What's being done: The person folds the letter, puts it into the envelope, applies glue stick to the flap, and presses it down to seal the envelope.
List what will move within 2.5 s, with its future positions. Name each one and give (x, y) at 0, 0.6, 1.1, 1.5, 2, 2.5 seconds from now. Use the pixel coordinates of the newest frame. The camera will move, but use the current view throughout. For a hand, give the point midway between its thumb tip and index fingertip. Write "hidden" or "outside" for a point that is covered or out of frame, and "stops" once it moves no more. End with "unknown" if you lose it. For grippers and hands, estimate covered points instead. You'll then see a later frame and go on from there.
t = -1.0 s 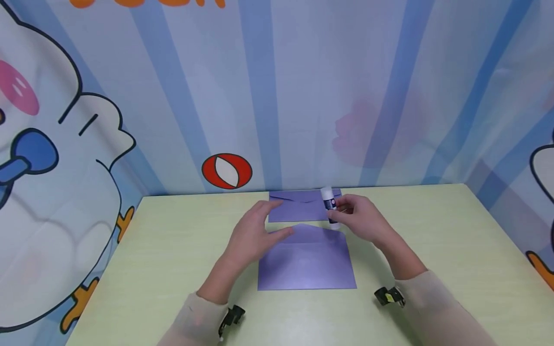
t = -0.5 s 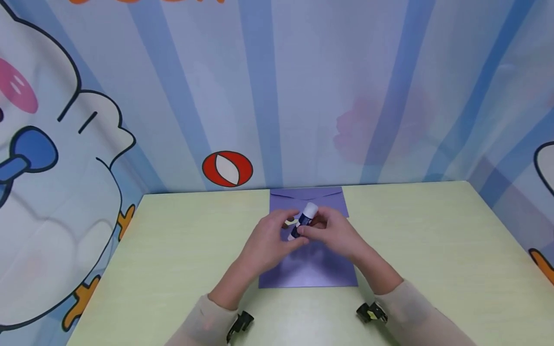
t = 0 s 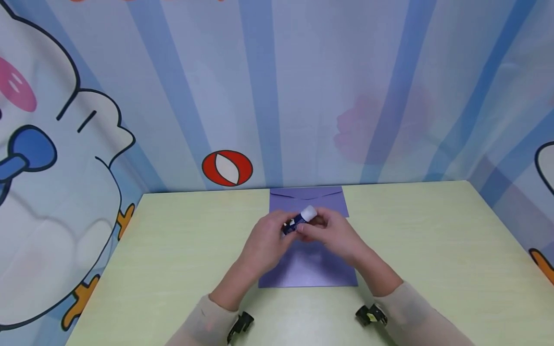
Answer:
dark blue and white glue stick: (296, 221) (295, 222) (293, 220) (295, 222) (288, 217) (282, 212)
translucent glue stick cap: (308, 213) (309, 218) (309, 216) (311, 220) (315, 214) (345, 199)
left hand: (297, 222) (293, 221) (290, 220) (291, 220) (286, 216) (282, 210)
right hand: (297, 220) (307, 213) (305, 212) (306, 215) (310, 211) (337, 196)

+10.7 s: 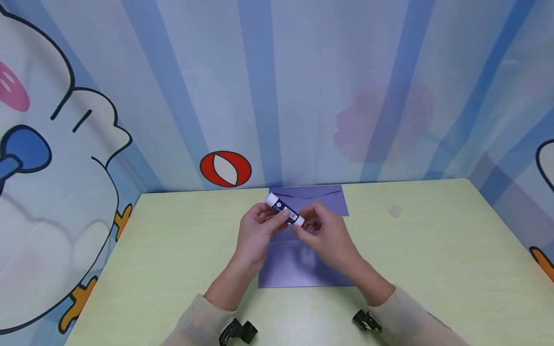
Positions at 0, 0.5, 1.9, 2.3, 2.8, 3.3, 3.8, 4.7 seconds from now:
dark blue and white glue stick: (285, 210) (286, 210) (285, 209) (286, 209) (288, 208) (311, 195) (333, 212) (332, 233)
left hand: (283, 205) (284, 205) (283, 205) (284, 205) (286, 205) (285, 203) (279, 226) (280, 247)
right hand: (294, 219) (295, 218) (294, 217) (296, 219) (294, 212) (316, 197) (333, 209) (328, 223)

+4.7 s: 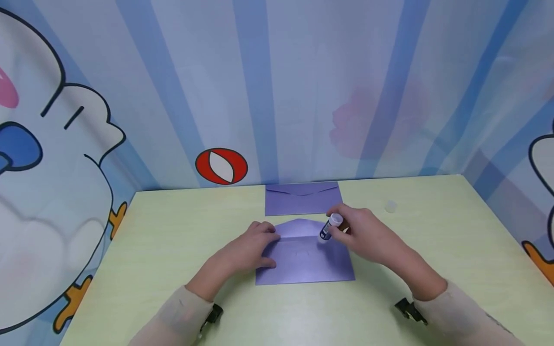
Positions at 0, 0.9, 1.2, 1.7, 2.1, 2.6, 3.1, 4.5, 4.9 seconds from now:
dark blue and white glue stick: (328, 230) (306, 238) (294, 239) (286, 239) (299, 237) (317, 237) (302, 240) (316, 236) (300, 239)
right hand: (325, 220) (300, 232) (289, 232) (280, 234) (293, 233) (310, 233) (296, 235) (309, 233) (294, 235)

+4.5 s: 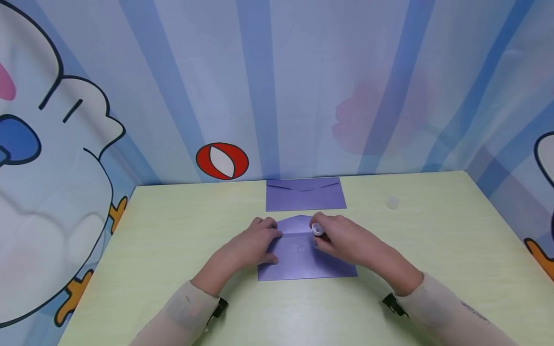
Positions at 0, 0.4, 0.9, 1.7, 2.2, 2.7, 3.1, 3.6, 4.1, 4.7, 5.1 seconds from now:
dark blue and white glue stick: (317, 233) (301, 235) (294, 235) (326, 195) (327, 178) (302, 176) (294, 182) (286, 182) stops
left hand: (279, 242) (279, 242) (279, 242) (279, 242) (281, 216) (291, 178) (292, 179) (286, 177) stops
right hand: (310, 229) (295, 231) (289, 228) (328, 187) (333, 175) (311, 179) (303, 186) (301, 189) stops

